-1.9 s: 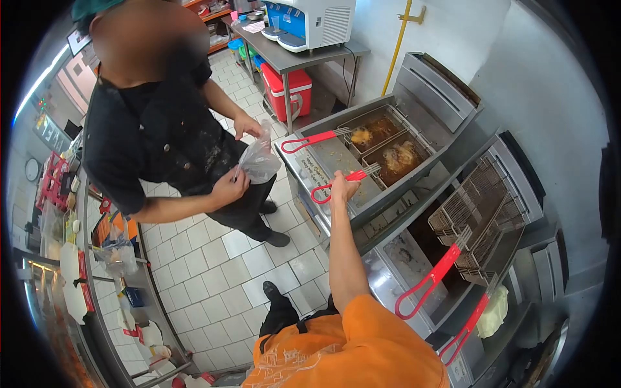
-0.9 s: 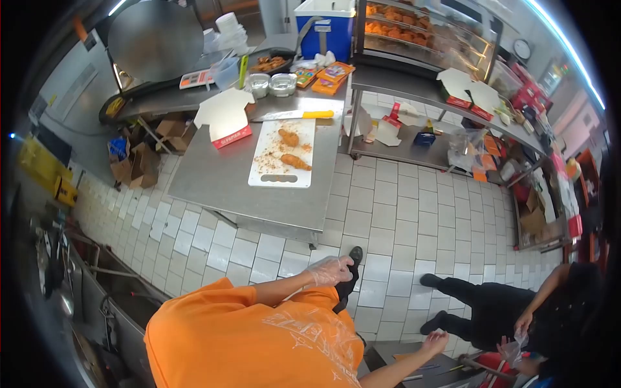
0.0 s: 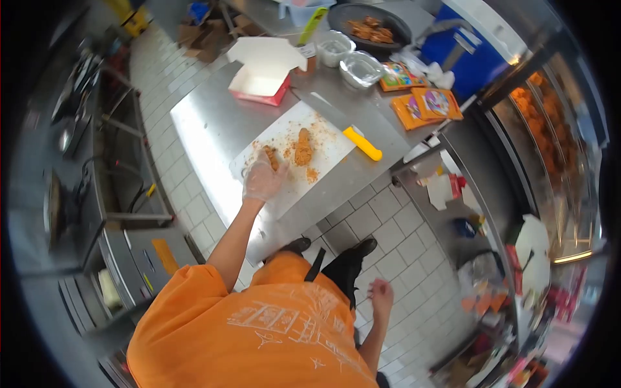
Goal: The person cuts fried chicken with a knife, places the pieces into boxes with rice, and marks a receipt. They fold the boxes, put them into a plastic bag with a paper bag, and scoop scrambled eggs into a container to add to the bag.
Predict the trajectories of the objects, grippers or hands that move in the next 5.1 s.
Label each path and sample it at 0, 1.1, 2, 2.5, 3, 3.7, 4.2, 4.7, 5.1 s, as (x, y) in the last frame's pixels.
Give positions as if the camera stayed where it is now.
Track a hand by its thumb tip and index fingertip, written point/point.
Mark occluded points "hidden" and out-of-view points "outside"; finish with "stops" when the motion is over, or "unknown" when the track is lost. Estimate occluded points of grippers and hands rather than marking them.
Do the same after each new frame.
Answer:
fried chicken drumstick: (303, 148) (305, 135) (313, 132) (310, 137) (311, 140) (314, 136) (312, 142) (311, 135) (318, 135)
yellow-handled knife: (342, 126) (363, 126) (364, 136) (371, 137) (378, 130) (369, 104) (371, 104) (366, 107) (360, 102)
left hand: (279, 164)/(262, 153) (308, 144)/(293, 146) (299, 130)/(294, 117) (286, 131)/(295, 136) (291, 141)/(297, 137) (315, 132)/(309, 128) (318, 141)/(302, 127) (325, 134)/(286, 117) (325, 140)/(310, 116)
right hand: (375, 283)/(375, 280) (383, 151)/(384, 149) (403, 156)/(393, 140) (415, 151)/(399, 134) (415, 146)/(392, 130) (414, 125)/(393, 116) (410, 103)/(403, 103) (418, 107)/(407, 108) (403, 129)/(387, 117)

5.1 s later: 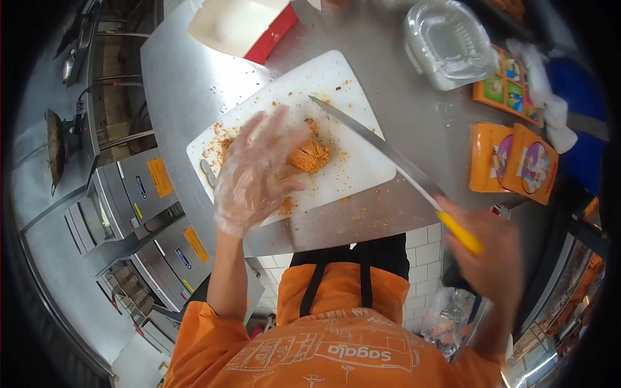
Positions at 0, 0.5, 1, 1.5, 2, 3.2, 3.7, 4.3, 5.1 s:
fried chicken drumstick: (307, 154) (307, 154) (310, 153) (307, 156) (317, 150) outside outside outside (473, 363)
yellow-handled knife: (403, 167) (399, 219) (393, 216) (394, 211) (399, 172) (377, 196) stops
left hand: (311, 178)/(297, 121) (314, 170)/(285, 128) (288, 156)/(286, 136) (289, 157)/(287, 140) (290, 172)/(295, 128) outside outside outside (468, 374)/(480, 370)
right hand: (454, 237)/(445, 199) (453, 288)/(457, 255) (450, 293)/(459, 255) (456, 266)/(464, 234) (418, 223)/(428, 201) outside outside outside (402, 373)/(397, 364)

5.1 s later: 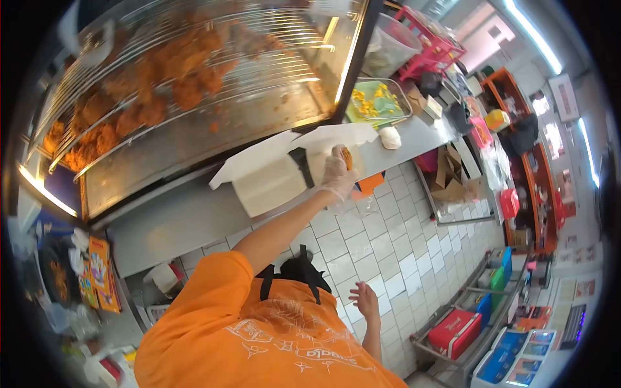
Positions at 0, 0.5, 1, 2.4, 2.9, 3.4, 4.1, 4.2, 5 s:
fried chicken drumstick: outside outside outside outside outside outside outside outside (287, 167)
wrapped rice ball: hidden hidden hidden (101, 236) (223, 236) (272, 183) hidden hidden (276, 180)
left hand: (352, 167)/(341, 146) (336, 194)/(326, 182) (273, 332)/(273, 333) (88, 243)/(80, 237) (189, 239)/(192, 223) (269, 203)/(264, 185) outside outside (305, 189)/(296, 175)
right hand: (361, 282)/(355, 285) (364, 276)/(361, 270) (330, 241)/(330, 241) (146, 236)/(150, 235) (240, 264)/(244, 266) (298, 255)/(297, 253) (172, 317)/(175, 315) (186, 321)/(188, 318) (341, 293)/(342, 293)

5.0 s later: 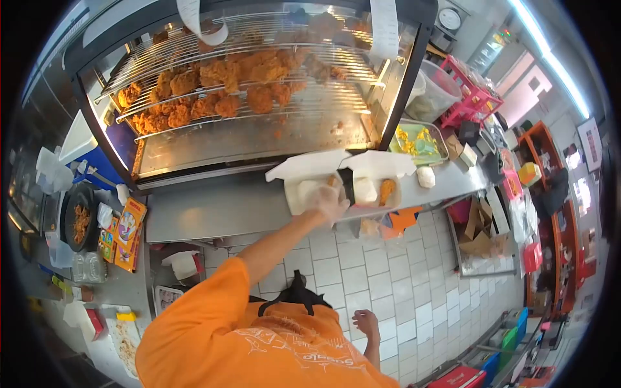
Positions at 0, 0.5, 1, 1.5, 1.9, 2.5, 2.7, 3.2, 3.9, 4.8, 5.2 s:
fried chicken drumstick: (332, 183) (344, 197) stops
open takeaway box with green side: (376, 186) (376, 184) (378, 182) (391, 188) stops
open takeaway box: (312, 186) (314, 191) (326, 194) (334, 196) (327, 200) (331, 186) (347, 186) stops
long paper receipt: (384, 27) (384, 27) (384, 27) (384, 27) (409, 29) (467, 231) (480, 220) (482, 176) (470, 164) (483, 172) (486, 169)
brown paper package: (453, 147) (453, 147) (453, 147) (453, 147) (453, 147) (453, 147) (453, 147) (453, 147) (469, 145) stops
small white printed carton: (468, 156) (468, 156) (468, 156) (468, 156) (468, 156) (468, 156) (468, 156) (468, 156) (464, 154) (455, 159) (455, 159)
left hand: (346, 201)/(340, 189) (286, 191)/(279, 189) (305, 188)/(296, 185) (316, 192)/(307, 190) (312, 188)/(296, 187) (328, 193)/(308, 187) (397, 190)/(389, 181) (467, 172)/(464, 165) (481, 150)/(474, 132) (487, 181)/(487, 179) (488, 173)/(488, 169)
right hand: (356, 314)/(356, 315) (405, 187)/(412, 185) (408, 177)/(408, 178) (417, 124)/(415, 121) (415, 53)/(417, 47) (485, 236)/(485, 235) (489, 212)/(491, 201) (476, 151)/(477, 138) (474, 156)/(470, 151) (490, 178)/(490, 181) (501, 175)/(506, 173)

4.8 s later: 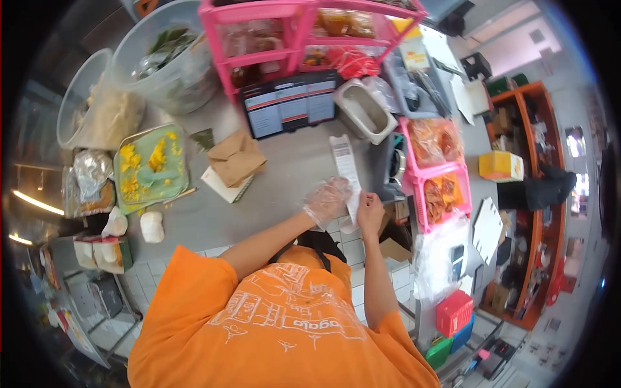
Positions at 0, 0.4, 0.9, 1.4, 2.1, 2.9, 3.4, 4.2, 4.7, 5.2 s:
open takeaway box with green side: (111, 254) (111, 254) (111, 254) (111, 254) (140, 245) (209, 225) (215, 224) stops
open takeaway box: (85, 253) (85, 253) (85, 253) (87, 247) (116, 248) (159, 239) stops
brown paper package: (236, 157) (236, 157) (236, 157) (236, 157) (236, 157) (236, 157) (236, 157) (236, 157) (236, 157) (211, 138)
small white printed carton: (225, 183) (225, 183) (225, 183) (225, 183) (225, 183) (225, 183) (225, 183) (225, 183) (225, 183) (206, 158)
green tray of scrambled eggs: (151, 166) (151, 166) (151, 166) (151, 166) (151, 166) (151, 166) (143, 172) (138, 171) stops
left hand: (346, 203)/(351, 194) (355, 184)/(358, 174) (318, 210)/(316, 191) (79, 263)/(71, 264) (101, 251)/(100, 246) (141, 240)/(135, 232) (141, 240)/(141, 234) (143, 240)/(142, 234) (136, 251)/(134, 245) (149, 260)/(149, 257)
right hand: (361, 193)/(365, 197) (386, 194)/(412, 187) (378, 210)/(402, 202) (149, 261)/(157, 246) (155, 245)/(159, 232) (243, 221)/(249, 214) (172, 158)/(187, 157) (164, 145)/(183, 135) (264, 160)/(273, 158) (217, 141)/(219, 141)

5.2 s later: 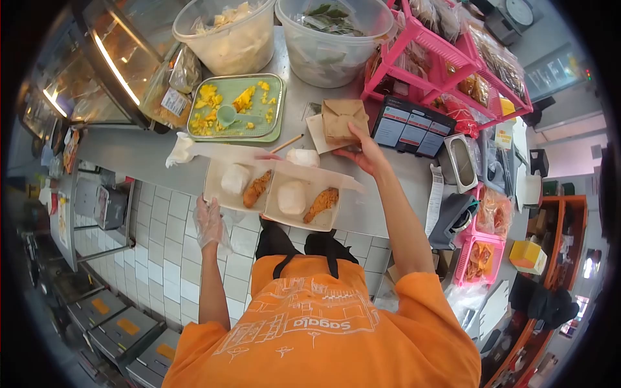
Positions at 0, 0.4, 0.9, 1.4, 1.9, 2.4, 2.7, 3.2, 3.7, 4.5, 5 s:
open takeaway box with green side: (305, 196) (318, 199) (333, 197) stops
open takeaway box: (239, 178) (254, 180) stops
left hand: (212, 197)/(209, 194) (224, 188)/(221, 185) (192, 202)/(242, 202) (237, 209)/(246, 171) (331, 108)/(335, 77) (428, 230)/(437, 199) (429, 228)/(437, 196) (423, 226)/(429, 206) (421, 227)/(427, 207) (422, 227)/(428, 207) (422, 225)/(428, 213)
right hand: (353, 125)/(346, 126) (358, 210)/(362, 203) (293, 233)/(298, 213) (320, 214)/(322, 208) (441, 246)/(461, 250) (442, 239)/(463, 237) (437, 238)/(454, 238) (423, 265)/(436, 259) (442, 235)/(460, 232) (432, 237)/(451, 236) (434, 246)/(451, 241)

